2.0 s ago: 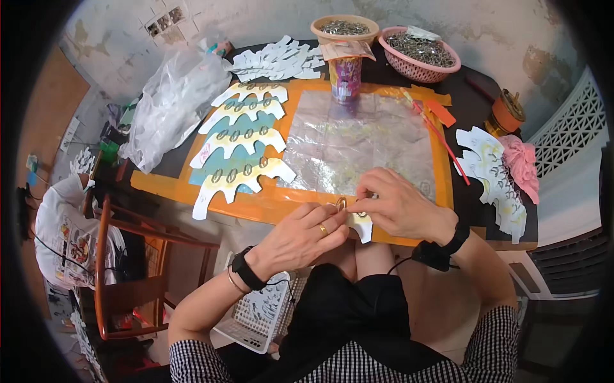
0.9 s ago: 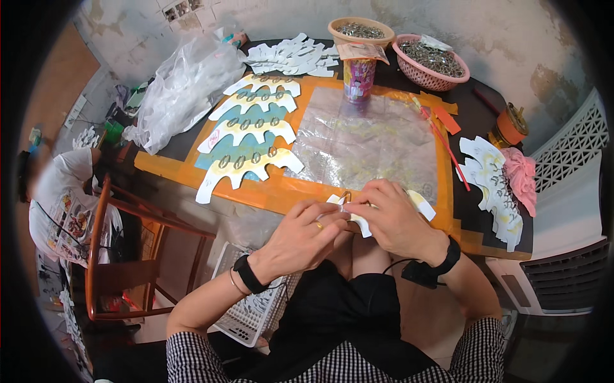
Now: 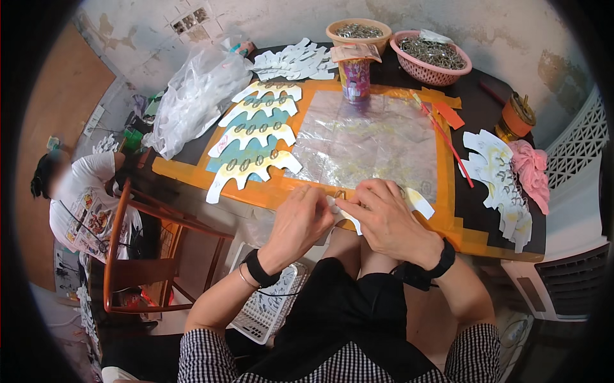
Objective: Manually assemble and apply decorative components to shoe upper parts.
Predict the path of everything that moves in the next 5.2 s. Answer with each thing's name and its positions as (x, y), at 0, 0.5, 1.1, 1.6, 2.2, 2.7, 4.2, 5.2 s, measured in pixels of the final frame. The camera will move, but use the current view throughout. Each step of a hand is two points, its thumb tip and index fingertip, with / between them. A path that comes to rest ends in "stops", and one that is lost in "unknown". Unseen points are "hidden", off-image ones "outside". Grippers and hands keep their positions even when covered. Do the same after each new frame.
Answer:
left hand: (331, 211)/(320, 208) (327, 201)/(318, 186) (328, 200)/(322, 188) (323, 198)/(319, 187) (326, 203)/(328, 196) (328, 231)/(338, 211) (340, 239)/(334, 215) (343, 236)/(333, 208)
right hand: (362, 222)/(343, 206) (359, 227)/(342, 205) (356, 231)/(344, 204) (354, 234)/(344, 206) (358, 230)/(345, 204) (367, 230)/(351, 210) (358, 229)/(352, 211) (351, 224)/(347, 204)

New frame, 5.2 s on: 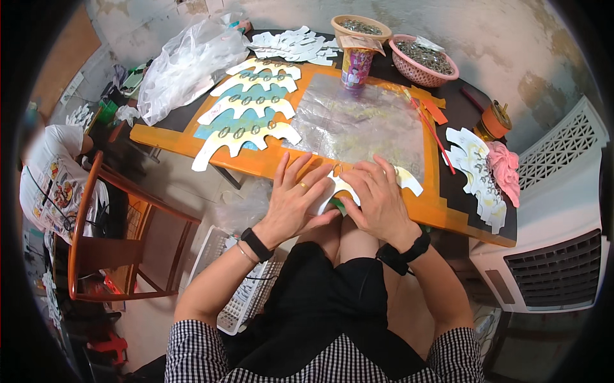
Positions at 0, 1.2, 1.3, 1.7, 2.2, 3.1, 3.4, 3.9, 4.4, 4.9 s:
white shoe upper piece with metal rings: (360, 183) (360, 178) (359, 177) (358, 180) (353, 180) (353, 176) (358, 178) (369, 184) (360, 186) (365, 158)
left hand: (335, 211)/(327, 182) (338, 205)/(325, 177) (338, 203)/(326, 175) (338, 204)/(330, 178) (346, 212)/(341, 186) (345, 215)/(337, 182) (348, 208)/(336, 170) (325, 201)/(328, 173) (328, 201)/(332, 166) (315, 143)/(296, 127)
right hand: (345, 198)/(344, 177) (344, 196)/(346, 184) (345, 194)/(346, 184) (346, 189)/(344, 178) (363, 178)/(360, 168) (375, 193)/(373, 154) (387, 188)/(382, 148) (419, 180)/(412, 156) (357, 186)/(344, 160) (368, 157)/(363, 136)

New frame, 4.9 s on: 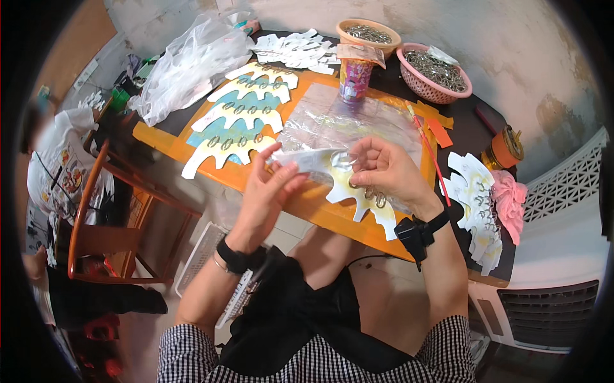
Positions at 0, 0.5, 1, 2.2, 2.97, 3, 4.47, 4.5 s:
white shoe upper piece with metal rings: (349, 183) (349, 184) (338, 183) (338, 216) stops
left hand: (295, 164)/(282, 143) (346, 188)/(334, 169) (337, 186)/(319, 161) (331, 218)/(331, 173) (331, 217)/(329, 209) stops
right hand: (351, 182)/(351, 158) (348, 178)/(348, 156) (342, 172)/(342, 163) (340, 208)/(340, 204) (353, 205)/(353, 199) (354, 203)/(354, 198) (347, 209)/(345, 204) (347, 210)/(347, 204)

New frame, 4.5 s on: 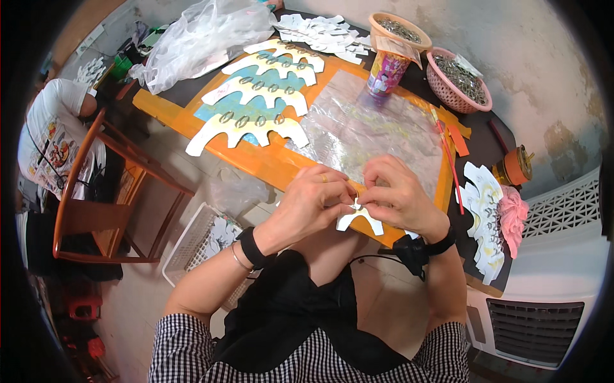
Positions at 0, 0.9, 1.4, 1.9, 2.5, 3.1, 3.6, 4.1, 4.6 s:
left hand: (350, 212)/(345, 205) (349, 212)/(346, 206) (346, 220)/(352, 205) (341, 229)/(358, 209) (344, 230)/(358, 210) (339, 202)/(351, 189) (345, 198)/(353, 196) (344, 200)/(358, 199) (345, 204)/(354, 202)
right hand: (368, 207)/(369, 202) (370, 209)/(377, 204) (375, 211)/(376, 206) (376, 212)/(368, 205) (377, 213)/(363, 198) (373, 220)/(358, 207) (379, 219)/(368, 207) (383, 220)/(372, 208) (386, 221)/(377, 211)

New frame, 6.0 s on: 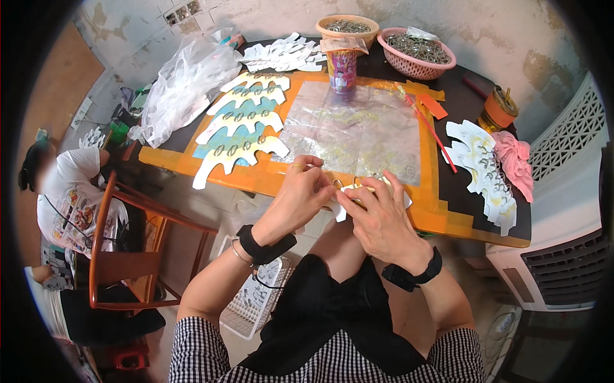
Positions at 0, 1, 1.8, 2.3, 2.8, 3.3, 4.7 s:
left hand: (330, 190)/(323, 186) (325, 194)/(327, 188) (332, 205)/(338, 192) (335, 199)/(336, 192) (325, 203)/(332, 197) (325, 218)/(333, 205) (324, 218)/(338, 205)
right hand: (357, 221)/(342, 194) (360, 221)/(345, 194) (356, 198)/(350, 192) (350, 201)/(351, 197) (353, 203)/(351, 199) (355, 211)/(356, 210) (361, 218)/(353, 200)

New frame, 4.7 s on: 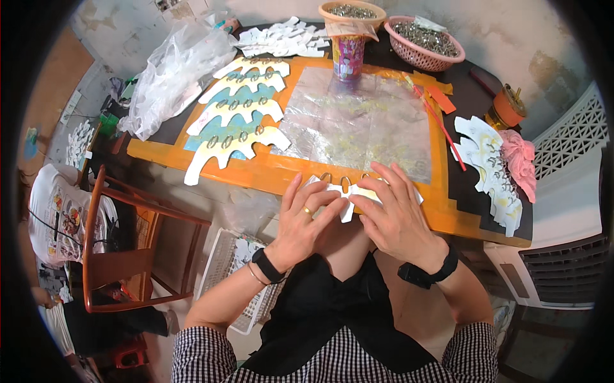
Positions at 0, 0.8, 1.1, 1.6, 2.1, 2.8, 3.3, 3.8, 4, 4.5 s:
white shoe upper piece with metal rings: (357, 194) (356, 189) (366, 183) (362, 152) (364, 155) (360, 164) (361, 160) (357, 156) (358, 157) (350, 168)
left hand: (327, 216)/(344, 203) (320, 202)/(330, 170) (316, 200)/(352, 189) (327, 184)/(317, 164) (352, 157)/(357, 157) (349, 165)/(356, 164) (365, 168)/(359, 163) (367, 165)/(351, 158) (363, 167)/(347, 159) (360, 178)/(341, 171)
right hand: (367, 217)/(360, 198) (372, 187)/(370, 169) (369, 184)/(367, 171) (370, 162)/(367, 142) (375, 161)/(367, 145) (373, 158)/(367, 150) (373, 157)/(367, 152) (373, 158)/(367, 153) (375, 157)/(375, 156) (369, 174)/(370, 168)

